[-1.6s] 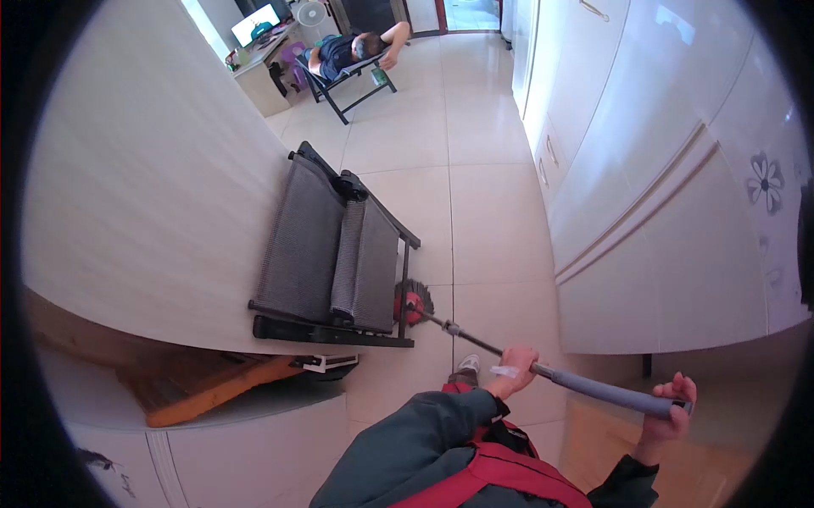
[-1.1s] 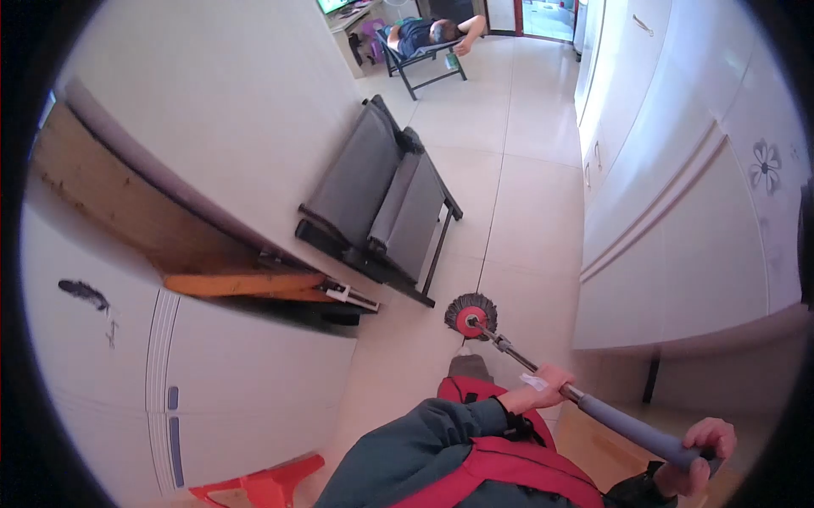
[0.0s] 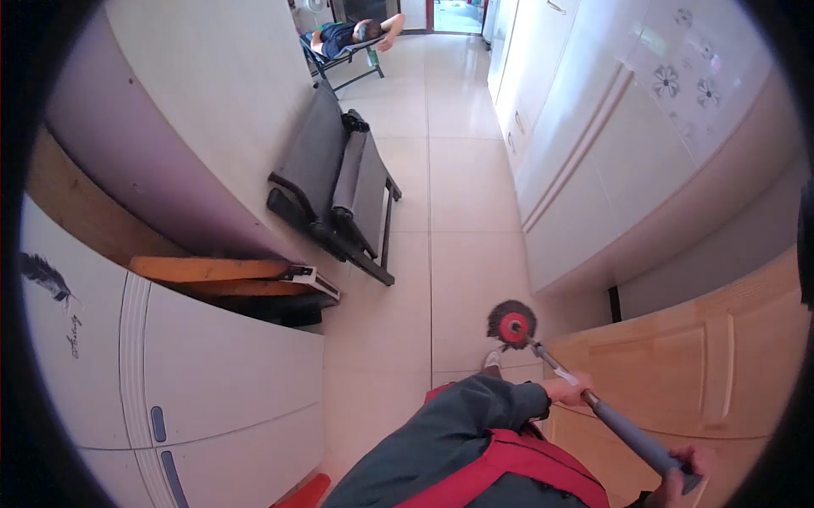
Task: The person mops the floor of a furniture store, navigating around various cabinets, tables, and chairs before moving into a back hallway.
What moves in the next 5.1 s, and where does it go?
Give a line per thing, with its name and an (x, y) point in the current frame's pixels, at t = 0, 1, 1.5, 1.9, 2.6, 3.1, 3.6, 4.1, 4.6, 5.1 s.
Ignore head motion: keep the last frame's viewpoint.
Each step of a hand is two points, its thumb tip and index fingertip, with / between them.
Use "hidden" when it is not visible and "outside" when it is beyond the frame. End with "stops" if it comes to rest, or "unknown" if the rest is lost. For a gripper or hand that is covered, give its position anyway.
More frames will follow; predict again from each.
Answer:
spin mop with gray handle and round red head: (555, 367) (467, 461) (586, 495) outside outside outside outside outside outside outside
left hand: (583, 406)/(583, 397) (495, 448)/(491, 445) (580, 500)/(581, 496) outside outside outside outside outside outside outside
right hand: (673, 465)/(682, 455) outside/(629, 504) unknown

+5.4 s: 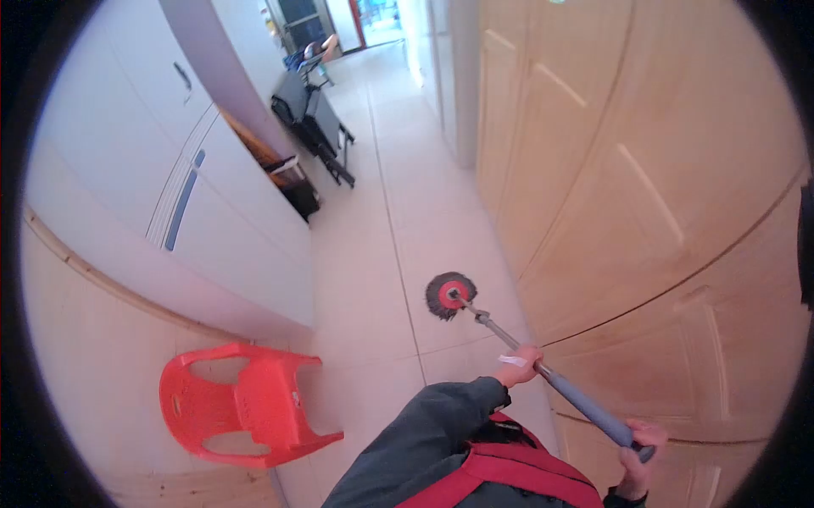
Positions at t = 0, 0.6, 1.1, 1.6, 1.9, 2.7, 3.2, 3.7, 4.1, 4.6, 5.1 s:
spin mop with gray handle and round red head: (510, 342) (519, 311) (567, 490) outside outside (360, 462) (521, 504) outside outside outside outside
left hand: (535, 369)/(535, 362) (521, 347)/(529, 330) outside outside outside (403, 452)/(397, 451) (551, 485)/(551, 480) outside outside/(427, 507) outside outside
right hand: (621, 452)/(637, 433) (541, 414)/(554, 401) outside unknown

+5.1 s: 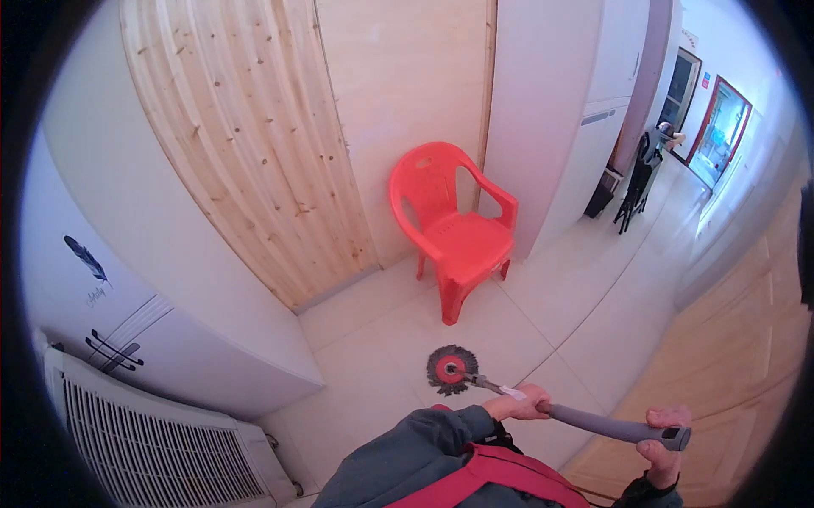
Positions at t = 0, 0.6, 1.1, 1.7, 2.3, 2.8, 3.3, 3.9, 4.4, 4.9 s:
spin mop with gray handle and round red head: (500, 390) (423, 311) (390, 334) outside (475, 494) (348, 364) (359, 447) outside outside (305, 472)
left hand: (542, 417)/(536, 408) (445, 336)/(446, 333) (410, 361)/(411, 356) outside outside (371, 392)/(372, 387) (390, 477)/(390, 470) outside outside (345, 483)/(344, 483)
right hand: (637, 450)/(654, 424) (480, 382)/(487, 367) (454, 406)/(463, 389) unknown

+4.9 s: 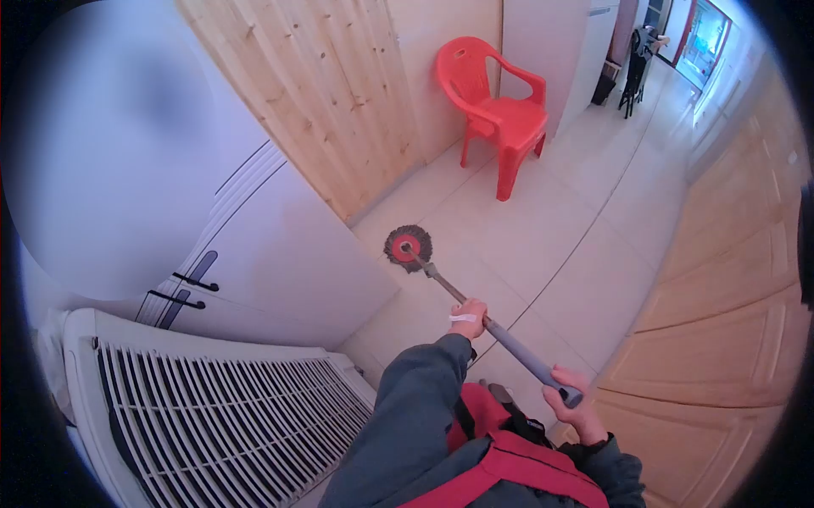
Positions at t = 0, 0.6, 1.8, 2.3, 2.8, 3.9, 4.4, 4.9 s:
spin mop with gray handle and round red head: (459, 297) (437, 367) (583, 466) (588, 446) (531, 420) outside outside outside
left hand: (483, 318)/(483, 317) (483, 389)/(482, 382) (556, 479)/(561, 477) (570, 467)/(575, 460) (529, 435)/(529, 430) outside outside outside
right hand: (549, 394)/(561, 377) (597, 415)/(604, 392) outside outside (616, 486)/(626, 476) outside outside unknown

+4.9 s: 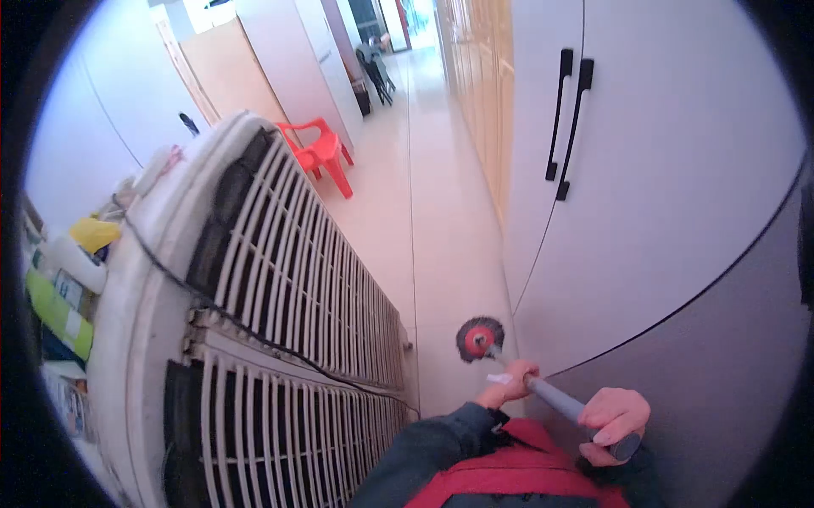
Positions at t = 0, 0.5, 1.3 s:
spin mop with gray handle and round red head: (507, 366) (496, 460) outside
left hand: (536, 383)/(532, 378) (524, 446)/(525, 439) (526, 499)/(515, 498)
right hand: (582, 448)/(597, 440) outside unknown

